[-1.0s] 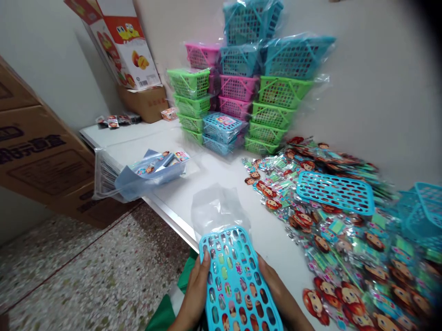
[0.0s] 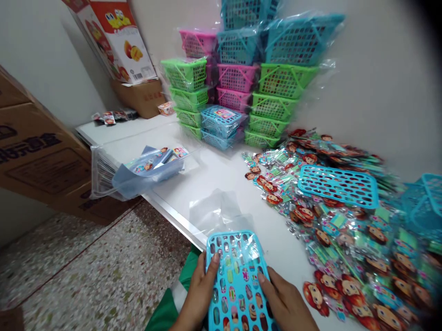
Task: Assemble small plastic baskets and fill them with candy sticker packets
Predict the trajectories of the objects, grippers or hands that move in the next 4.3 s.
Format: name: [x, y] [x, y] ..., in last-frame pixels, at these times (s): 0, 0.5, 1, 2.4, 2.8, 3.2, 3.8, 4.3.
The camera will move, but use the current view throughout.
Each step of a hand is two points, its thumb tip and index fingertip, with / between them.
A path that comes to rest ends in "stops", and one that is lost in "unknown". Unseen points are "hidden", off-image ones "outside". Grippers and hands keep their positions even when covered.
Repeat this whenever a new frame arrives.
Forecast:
filled blue basket with lid: [237, 285] [234, 287] [236, 287] [227, 224] [231, 225] [228, 208] [224, 204] [224, 204]
clear plastic bag: [222, 219] [224, 220] [227, 238] [225, 210] [229, 212] [229, 211] [225, 204] [225, 204]
left hand: [217, 254]/[218, 246] [212, 263]/[226, 257] [219, 274]/[228, 267] [212, 245]/[201, 230] [207, 247]/[203, 230] [212, 252]/[209, 232] [204, 234]/[197, 210] [169, 174]/[170, 170]
right hand: [256, 279]/[252, 270] [261, 285]/[257, 255] [276, 287]/[259, 268] [235, 265]/[262, 235] [235, 260]/[261, 237] [236, 239]/[254, 225] [256, 228]/[259, 218] [201, 167]/[198, 166]

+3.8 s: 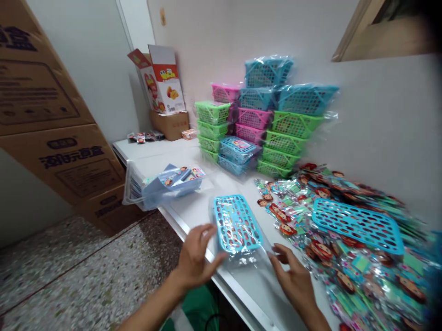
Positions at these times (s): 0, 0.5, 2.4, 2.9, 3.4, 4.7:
clear plastic bag: [237, 230] [237, 230] [237, 230] [237, 230] [237, 230] [234, 221]
pink sticker label card: [197, 173] [197, 173] [196, 176] [197, 175] [248, 201] [258, 262]
left hand: [221, 250]/[217, 225] [191, 190]/[191, 187] [201, 169]/[198, 168] [200, 165]/[198, 166] [243, 196]/[243, 196] [237, 255]/[239, 255]
right hand: [271, 255]/[274, 246] [225, 187]/[221, 186] [237, 171]/[236, 174] [259, 182]/[257, 182] [266, 207]/[264, 207] [273, 270]/[275, 284]

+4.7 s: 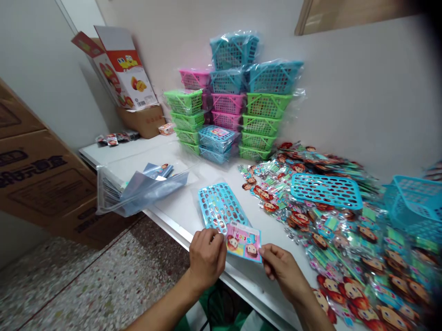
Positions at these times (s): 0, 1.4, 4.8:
filled blue basket with lid: [221, 208] [222, 208] [211, 121]
clear plastic bag: [221, 210] [221, 209] [213, 121]
pink sticker label card: [244, 243] [241, 242] [218, 112]
left hand: [222, 242]/[224, 240] [226, 239]/[225, 243] [209, 110]/[198, 120]

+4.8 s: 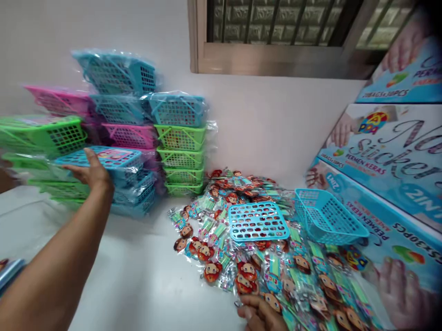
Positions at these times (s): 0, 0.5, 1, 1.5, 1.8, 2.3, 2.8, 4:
empty blue basket: [327, 218] [310, 227] [283, 241] outside outside outside stops
left hand: [91, 154]/[75, 170] [82, 154]/[60, 168] outside/[143, 295] outside outside outside outside outside

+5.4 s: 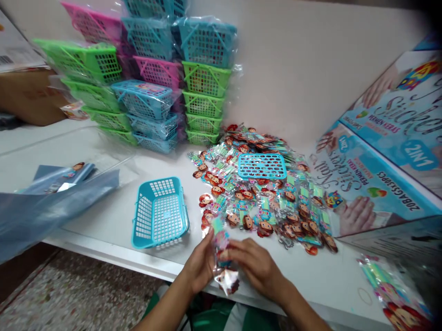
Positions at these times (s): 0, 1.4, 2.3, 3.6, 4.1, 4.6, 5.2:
bunch of candy sticker packets: [223, 256] [219, 278] [215, 286] [223, 286] [231, 289] [222, 286] [209, 293]
left hand: [218, 232]/[228, 240] [223, 245]/[226, 242] [219, 255]/[220, 246] [227, 254]/[228, 251] [227, 252]/[232, 249] [224, 255]/[226, 252] [209, 263]/[210, 245]
right hand: [243, 260]/[227, 251] [244, 261]/[228, 253] [239, 207]/[252, 198] [279, 235]/[268, 226] [252, 273]/[236, 258] [247, 212]/[244, 208] [252, 250]/[250, 247]

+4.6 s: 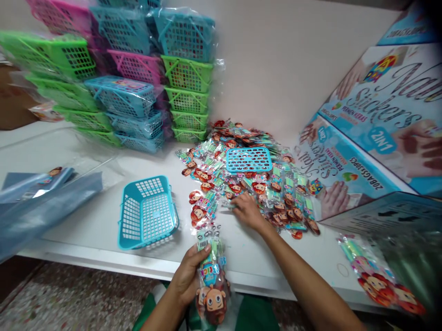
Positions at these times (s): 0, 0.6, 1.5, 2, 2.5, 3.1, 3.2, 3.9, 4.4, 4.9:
bunch of candy sticker packets: [212, 278] [200, 285] [219, 289] [220, 280] [221, 274] [218, 280] [220, 280] [221, 279] [221, 280] hidden
red-haired candy sticker packet: hidden hidden hidden hidden hidden hidden hidden [257, 192] [254, 208] [254, 208]
small green candy stick: hidden [237, 238] [340, 233] hidden hidden hidden hidden hidden hidden hidden
left hand: [213, 248]/[215, 245] [198, 257]/[200, 240] [221, 263]/[224, 251] [222, 260]/[223, 254] [217, 244]/[222, 235] [220, 256]/[223, 253] [223, 256]/[226, 255] [226, 255]/[227, 257] [224, 254]/[226, 252] unknown
right hand: [236, 205]/[233, 202] [242, 241]/[239, 239] [345, 240]/[345, 246] [273, 188]/[281, 190] [266, 224]/[260, 229] [277, 198]/[284, 192] [274, 201]/[276, 197] [262, 198]/[270, 190] [279, 205]/[275, 209] [237, 247]/[229, 230]

